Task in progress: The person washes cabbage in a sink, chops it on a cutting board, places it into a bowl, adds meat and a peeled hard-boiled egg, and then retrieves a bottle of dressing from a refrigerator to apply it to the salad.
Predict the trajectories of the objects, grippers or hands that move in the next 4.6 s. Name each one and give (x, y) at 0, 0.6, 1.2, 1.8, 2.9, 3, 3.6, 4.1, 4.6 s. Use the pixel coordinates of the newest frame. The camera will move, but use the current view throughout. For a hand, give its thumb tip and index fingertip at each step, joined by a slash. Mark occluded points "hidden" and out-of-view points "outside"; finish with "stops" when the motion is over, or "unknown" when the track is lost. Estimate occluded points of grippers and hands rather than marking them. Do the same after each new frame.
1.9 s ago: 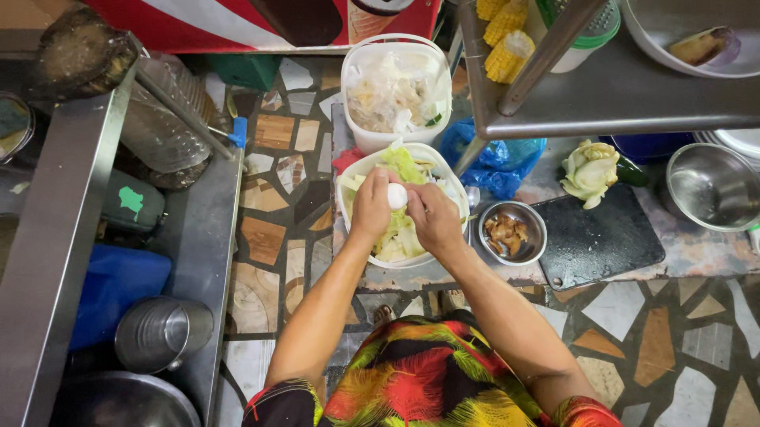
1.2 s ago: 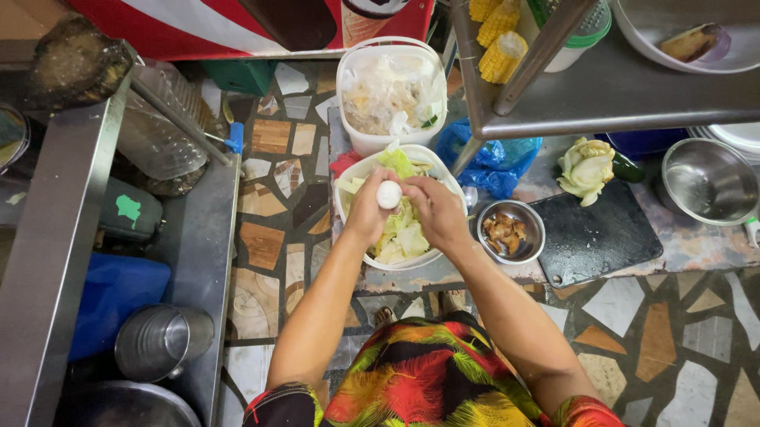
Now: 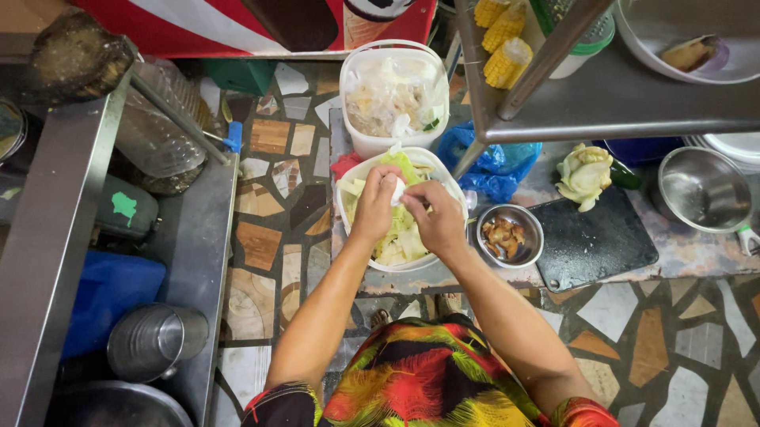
left hand: (391, 178)/(398, 173) (388, 182)/(399, 180) (389, 184)/(398, 175) (392, 180)/(397, 179) (372, 176)/(384, 173) (382, 176)/(393, 169) (375, 173)/(391, 180) (388, 178)/(399, 182) (370, 168)/(390, 176)
right hand: (405, 200)/(410, 195) (413, 197)/(410, 187) (412, 193)/(403, 187) (404, 199)/(404, 181) (411, 190)/(407, 194) (406, 191)/(402, 189) (424, 186)/(425, 185) (408, 190)/(405, 187) (430, 175)/(431, 173)

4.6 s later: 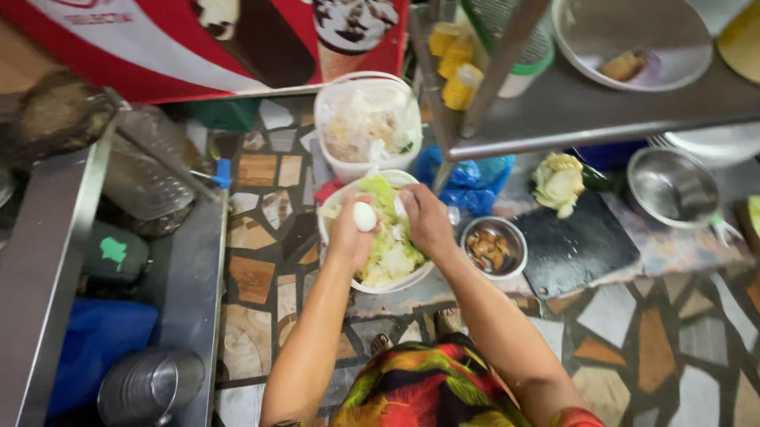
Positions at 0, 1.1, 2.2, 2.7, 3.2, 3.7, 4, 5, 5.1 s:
white hard-boiled egg: (365, 216) (374, 211) (377, 222) (338, 281) (175, 365) outside outside outside outside
white eggshell piece: (401, 205) (391, 209) (401, 212) (405, 233) hidden hidden hidden hidden hidden
left hand: (348, 193)/(368, 199) (354, 199)/(374, 195) (371, 224)/(365, 208) (327, 283)/(340, 265) (183, 361)/(166, 349) outside outside outside outside
right hand: (405, 194)/(407, 192) (395, 196)/(395, 193) (403, 198)/(398, 195) (398, 206)/(396, 203) (228, 227)/(225, 212) (147, 235)/(152, 235) outside outside outside

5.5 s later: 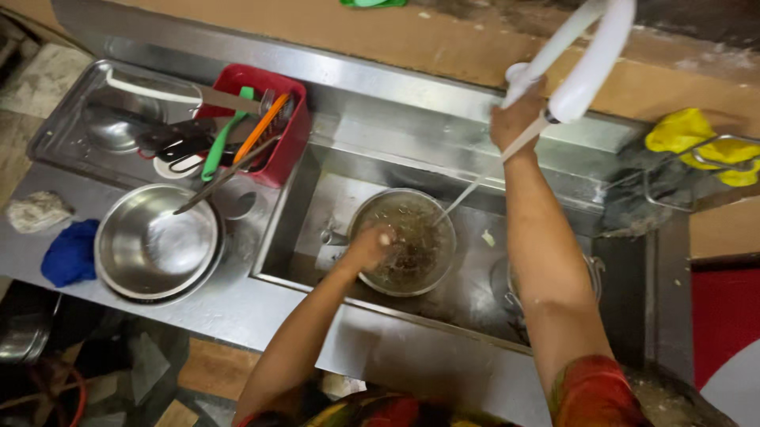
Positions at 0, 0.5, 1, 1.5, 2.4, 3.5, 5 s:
white hard-boiled egg: (385, 238) (405, 260) (429, 285) outside outside outside outside
left hand: (395, 251)/(392, 241) (354, 264)/(360, 242) (429, 299)/(445, 279) outside outside outside outside
right hand: (504, 91)/(512, 82) (429, 244)/(434, 239) outside outside outside outside outside

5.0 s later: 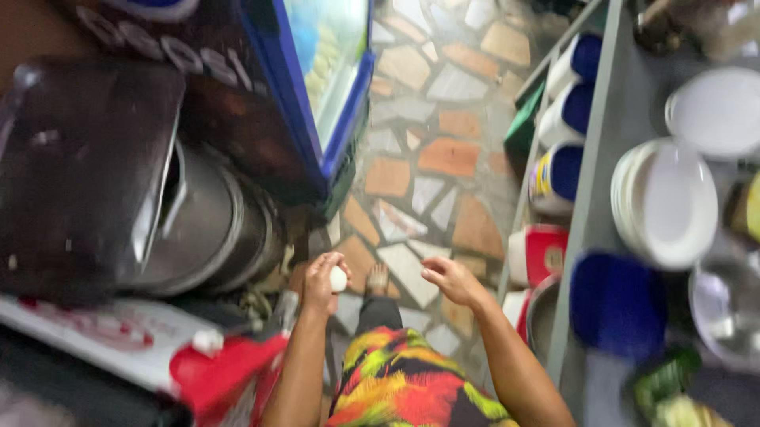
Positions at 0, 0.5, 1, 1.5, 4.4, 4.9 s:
white hard-boiled egg: (337, 279) (293, 81) (261, 82) (261, 74) (364, 181) (368, 106)
blue-framed glass refrigerator door: (327, 65) (327, 65) outside outside outside outside
left hand: (335, 256)/(340, 259) (290, 60)/(254, 37) (232, 54)/(256, 77) (230, 36)/(250, 61) (342, 171)/(345, 164) (359, 74)/(339, 71)
right hand: (426, 279)/(426, 269) (463, 189)/(459, 193) (448, 69)/(445, 78) (424, 114)/(421, 119) outside outside

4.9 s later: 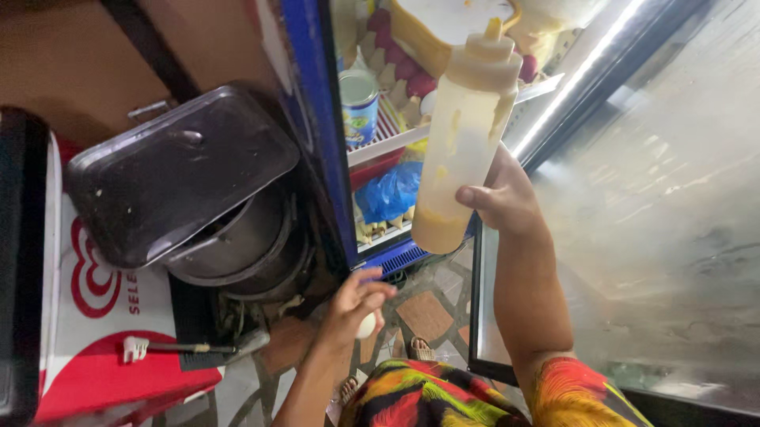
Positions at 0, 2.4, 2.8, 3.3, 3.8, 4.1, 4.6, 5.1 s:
white hard-boiled egg: (365, 324) outside outside outside outside outside outside outside
squeeze bottle of dressing: (465, 142) outside outside outside outside hidden hidden hidden
left hand: (379, 295)/(377, 270) outside outside outside outside outside outside outside
right hand: (462, 190)/(453, 126) outside outside outside outside unknown

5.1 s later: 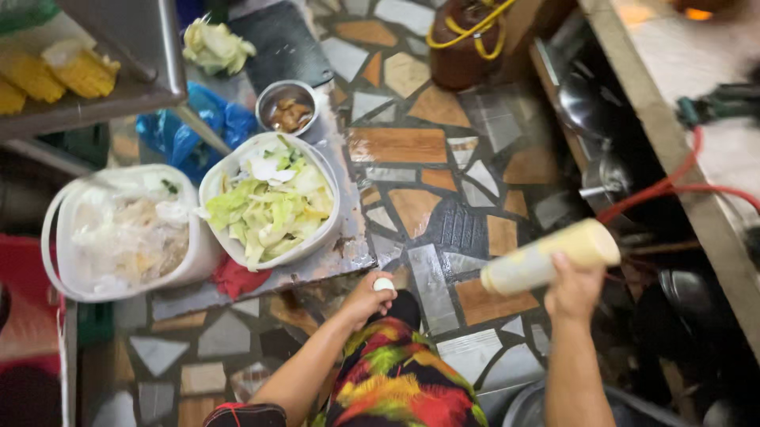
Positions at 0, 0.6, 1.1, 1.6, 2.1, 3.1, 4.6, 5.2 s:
white hard-boiled egg: (384, 287) (399, 169) (380, 151) (393, 268) (400, 414) outside (229, 327) (276, 291)
squeeze bottle of dressing: (549, 259) (493, 119) (420, 57) (398, 159) (300, 360) outside (246, 346) (346, 183)
left hand: (394, 296)/(393, 280) (407, 170)/(395, 158) (391, 144)/(374, 148) (399, 256)/(380, 269) (402, 396)/(384, 409) outside (238, 326)/(248, 321) (283, 290)/(290, 279)
right hand: (559, 256)/(588, 239) (495, 107)/(510, 84) (421, 55)/(412, 34) (404, 157)/(366, 147) (307, 362)/(266, 351) outside (236, 368)/(257, 314) (353, 195)/(356, 123)

